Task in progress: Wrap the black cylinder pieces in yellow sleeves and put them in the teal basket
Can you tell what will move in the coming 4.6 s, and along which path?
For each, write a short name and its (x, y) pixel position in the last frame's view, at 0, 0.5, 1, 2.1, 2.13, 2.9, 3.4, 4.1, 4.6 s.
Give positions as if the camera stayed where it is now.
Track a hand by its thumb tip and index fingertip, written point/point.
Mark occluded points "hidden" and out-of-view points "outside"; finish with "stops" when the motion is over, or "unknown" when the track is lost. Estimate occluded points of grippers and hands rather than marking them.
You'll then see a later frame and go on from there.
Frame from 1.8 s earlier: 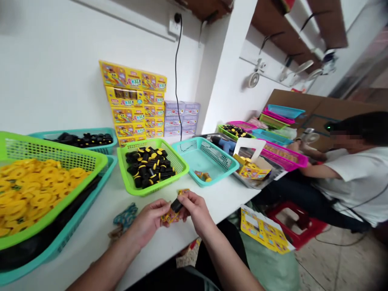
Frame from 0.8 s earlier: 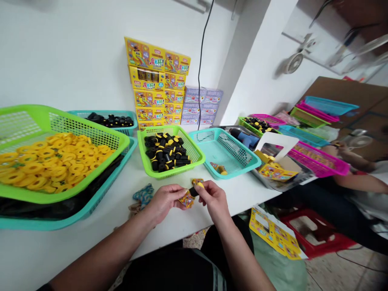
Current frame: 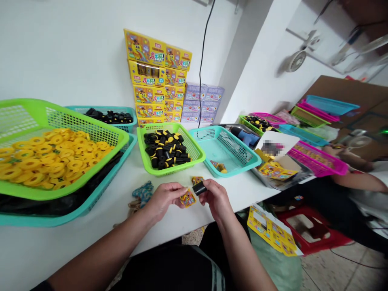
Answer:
black cylinder with yellow cap: (199, 188) (193, 204) (195, 207) (200, 196) (199, 196) (194, 197) (196, 195) stops
left hand: (190, 188)/(189, 194) (189, 188)/(185, 196) (192, 200)/(187, 206) (195, 204)/(185, 205) (194, 204)/(185, 205) (197, 204)/(189, 205) (191, 190)/(190, 200) (192, 194)/(187, 199) (192, 192)/(189, 195)
right hand: (204, 181)/(203, 188) (192, 199)/(194, 198) (194, 205)/(198, 203) (202, 188)/(201, 192) (201, 188)/(201, 193) (195, 188)/(196, 195) (196, 185)/(196, 193) stops

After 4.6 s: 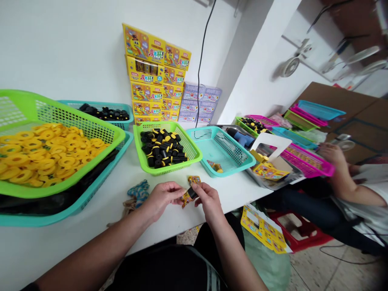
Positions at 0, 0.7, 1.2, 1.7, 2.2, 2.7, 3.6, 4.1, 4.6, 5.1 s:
black cylinder with yellow cap: (193, 192) (188, 190) (190, 189) (185, 191) (184, 193) (185, 195) (180, 185) stops
yellow printed sleeve: (186, 197) (182, 194) (182, 194) (179, 194) (177, 195) (180, 197) (179, 183) (179, 186) (177, 182) (179, 182)
left hand: (188, 191)/(185, 194) (183, 187)/(181, 185) (185, 184)/(183, 187) (185, 188)/(183, 189) (183, 185)/(179, 190) (186, 189)/(182, 190) (178, 179)/(185, 179) (179, 178)/(181, 183) (179, 179)/(182, 183) (182, 180)/(183, 186)
right hand: (193, 184)/(195, 194) (188, 186)/(188, 189) (188, 194)/(190, 186) (185, 194)/(182, 183) (187, 197)/(184, 186) (180, 201)/(182, 193) (183, 193)/(184, 180) (183, 192)/(181, 182) stops

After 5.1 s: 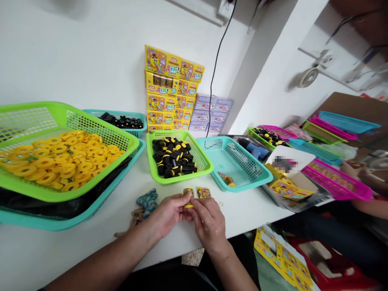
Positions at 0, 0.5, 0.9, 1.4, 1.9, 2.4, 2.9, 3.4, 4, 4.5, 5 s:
black cylinder with yellow cap: (189, 200) (188, 202) (190, 199) (188, 201) (190, 202) (191, 200) (193, 201) (239, 164) (235, 172) (233, 180) (233, 180)
yellow printed sleeve: (189, 196) (187, 199) (189, 196) (188, 198) (190, 199) (191, 196) (192, 199) (238, 164) (235, 172) (232, 179) (232, 179)
left hand: (192, 194)/(193, 200) (190, 194)/(191, 199) (189, 192)/(194, 196) (192, 196)/(191, 201) (193, 197)/(192, 201) (194, 198)/(190, 202) (194, 196)/(192, 201) (191, 197)/(191, 202) (188, 194)/(181, 204) (156, 218)/(157, 203) (147, 211)/(147, 210)
right hand: (194, 208)/(191, 198) (194, 207)/(190, 198) (194, 206)/(195, 196) (194, 208)/(189, 199) (196, 208)/(194, 200) (194, 208)/(191, 202) (192, 193)/(192, 195) (232, 169)/(233, 164) (218, 175)/(216, 171) (188, 200)/(185, 198) (158, 220)/(153, 203)

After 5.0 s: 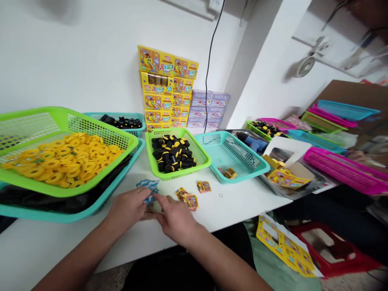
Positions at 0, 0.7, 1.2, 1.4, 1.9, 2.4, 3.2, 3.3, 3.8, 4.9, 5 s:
yellow printed sleeve: (181, 193) (188, 196) (190, 194) (192, 195) (187, 183) (187, 192) (191, 192) (191, 196) (194, 198) (192, 199) (191, 200)
left hand: (149, 203)/(150, 202) (190, 186)/(182, 193) (187, 195)/(184, 196) (183, 196)/(183, 198) (187, 184)/(184, 193) (188, 194)/(183, 199) (194, 194)/(186, 198) (195, 197)/(187, 200) (198, 202)/(190, 201) (198, 196)/(195, 201) (198, 197)/(196, 201)
right hand: (160, 211)/(155, 196) (195, 194)/(197, 196) (193, 189)/(197, 193) (198, 188)/(202, 191) (190, 165)/(193, 169) (167, 172)/(167, 166) (203, 188)/(201, 175) (200, 196)/(198, 178) (204, 196)/(209, 182) (199, 190)/(202, 185) (202, 187)/(203, 185)

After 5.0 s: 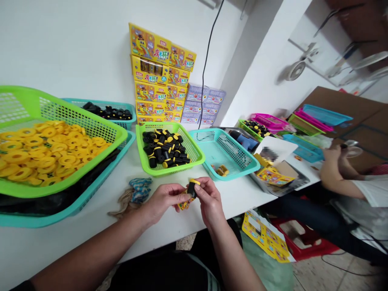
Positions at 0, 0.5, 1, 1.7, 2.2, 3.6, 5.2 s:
black cylinder with yellow cap: (193, 188) (193, 188) (187, 194) (185, 190) (188, 189) (180, 185) (226, 167)
yellow printed sleeve: (185, 199) (188, 198) (185, 198) (183, 193) (185, 189) (180, 182) (226, 167)
left hand: (192, 196)/(189, 200) (189, 194)/(191, 197) (187, 188)/(190, 193) (183, 185)/(190, 189) (182, 185)/(184, 181) (180, 178)/(183, 183) (182, 195)/(177, 192)
right hand: (196, 185)/(197, 183) (191, 189)/(196, 186) (191, 187)/(191, 188) (186, 192)/(186, 184) (182, 195)/(185, 184) (184, 191)/(181, 184) (224, 161)/(227, 160)

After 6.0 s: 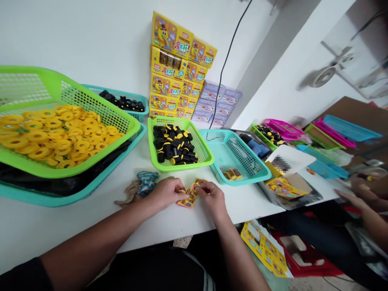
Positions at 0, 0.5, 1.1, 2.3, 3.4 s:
black cylinder with yellow cap: hidden hidden (176, 151) (196, 167) (194, 181)
yellow printed sleeve: (190, 191) (188, 183) (185, 185) (188, 185) (190, 191)
left hand: (186, 195)/(183, 191) (190, 181)/(184, 189) (190, 186)/(179, 190) (190, 188)/(181, 189) (193, 185)/(187, 189)
right hand: (197, 187)/(198, 191) (193, 160)/(195, 163) (176, 150)/(178, 147) (192, 163)/(192, 160) (191, 179)/(196, 178)

